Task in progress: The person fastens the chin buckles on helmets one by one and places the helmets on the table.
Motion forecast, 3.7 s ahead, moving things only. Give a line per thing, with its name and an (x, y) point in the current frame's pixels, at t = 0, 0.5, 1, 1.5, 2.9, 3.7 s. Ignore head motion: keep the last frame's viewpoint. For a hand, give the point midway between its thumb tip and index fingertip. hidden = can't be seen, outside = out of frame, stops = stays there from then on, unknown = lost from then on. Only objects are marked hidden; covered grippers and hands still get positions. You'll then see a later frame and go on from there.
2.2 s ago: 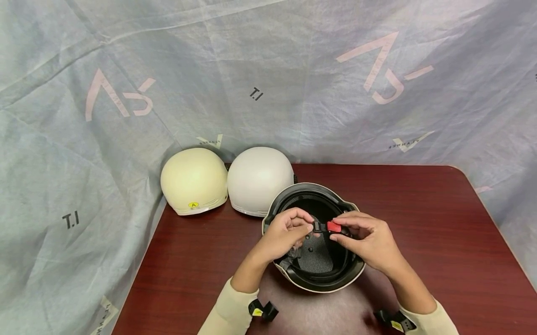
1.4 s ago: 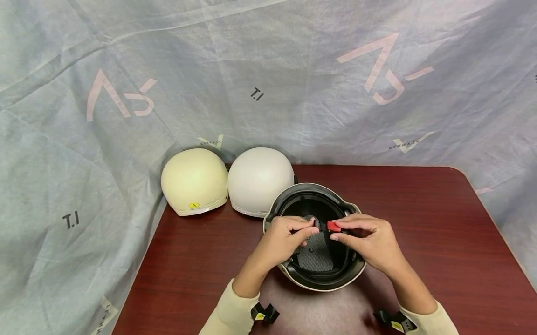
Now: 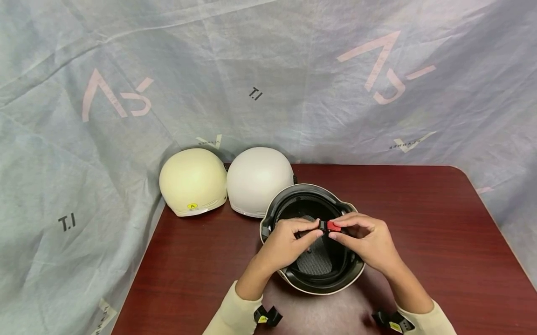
cream helmet with red buckle: (312, 239) (313, 239) (318, 239) (319, 240) (325, 235) (329, 233)
left hand: (326, 227) (319, 225) (291, 218) (278, 214) (290, 216) (330, 240)
right hand: (336, 232) (331, 235) (330, 247) (328, 250) (363, 229) (374, 224)

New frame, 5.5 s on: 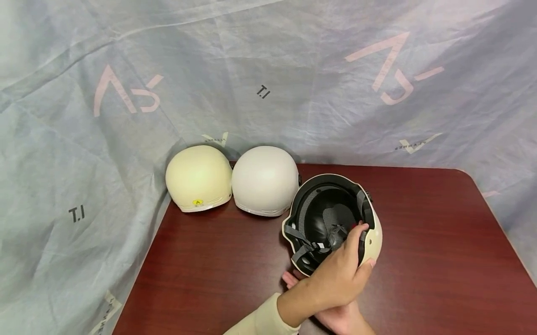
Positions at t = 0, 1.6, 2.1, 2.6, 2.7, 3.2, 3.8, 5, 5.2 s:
cream helmet with red buckle: (332, 227) (346, 231) (355, 229) (352, 226) (348, 225) (340, 225) (332, 230) stops
left hand: (373, 240) (365, 249) (352, 248) (333, 233) (327, 233) (304, 224) (290, 220) (294, 228) (293, 220)

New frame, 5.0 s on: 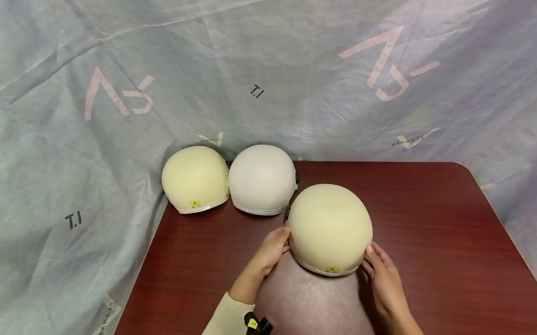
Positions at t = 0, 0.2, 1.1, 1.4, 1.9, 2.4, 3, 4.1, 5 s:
cream helmet with red buckle: (330, 230) (330, 229) (349, 222) (351, 219) (357, 216) (368, 205) (382, 188) (384, 185) (390, 186)
left hand: (292, 226) (290, 219) (326, 221) (329, 226) (335, 227) (335, 239) (326, 241) (320, 242) (313, 235)
right hand: (374, 243) (378, 240) (356, 235) (361, 233) (356, 230) (369, 220) (382, 199) (380, 196) (387, 196)

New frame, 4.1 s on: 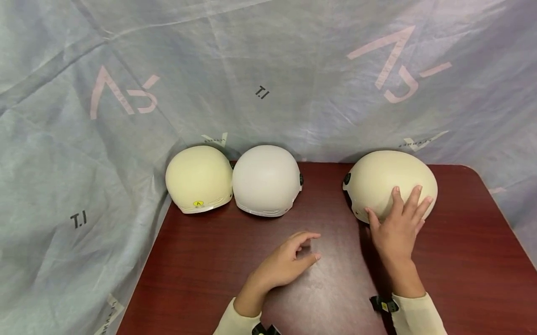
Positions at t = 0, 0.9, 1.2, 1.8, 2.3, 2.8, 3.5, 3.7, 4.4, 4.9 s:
white helmet: (267, 181) (267, 181) (267, 181) (267, 181) (267, 181) (267, 182) (268, 183) (269, 187) (274, 204) (281, 221)
left hand: (324, 245) (317, 238) (309, 230) (275, 212) (256, 215) (256, 204) (252, 197) (254, 201) (258, 221) (269, 239)
right hand: (386, 199) (393, 200) (393, 202) (396, 210) (394, 213) (389, 225) (351, 237) (330, 237) (294, 222) (286, 217)

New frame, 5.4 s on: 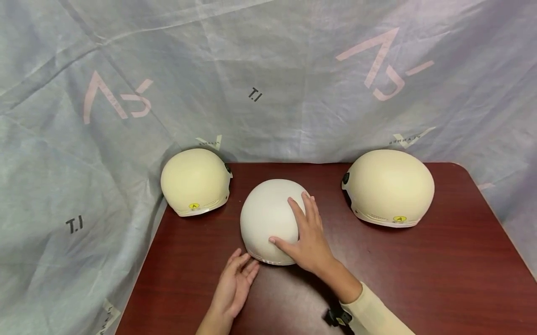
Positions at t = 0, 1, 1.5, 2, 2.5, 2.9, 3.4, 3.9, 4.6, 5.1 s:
white helmet: (278, 222) (279, 225) (282, 233) (286, 242) (289, 242) (289, 241) (287, 238) (284, 227) (287, 223) (291, 220)
left hand: (246, 250) (254, 205) (258, 212) (254, 224) (255, 226) (257, 223) (257, 224) (251, 221) (255, 222) (264, 222)
right hand: (283, 219) (284, 222) (289, 231) (294, 241) (303, 238) (306, 233) (309, 232) (317, 232) (332, 230) (335, 226)

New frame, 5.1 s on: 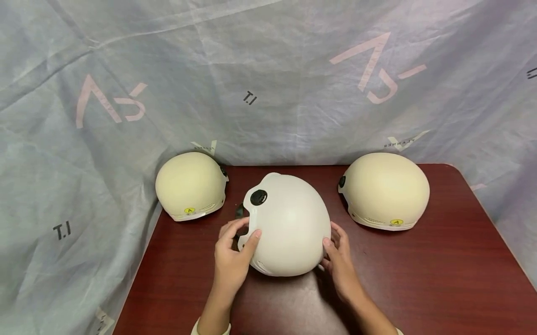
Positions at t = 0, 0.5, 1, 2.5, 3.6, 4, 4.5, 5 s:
white helmet: (286, 224) (291, 225) (293, 224) (298, 229) stops
left hand: (259, 226) (268, 228) (280, 232) (310, 250) (303, 269) (307, 271) (308, 271) (316, 274)
right hand: (330, 229) (335, 228) (334, 230) (342, 228) (341, 229) (344, 229) stops

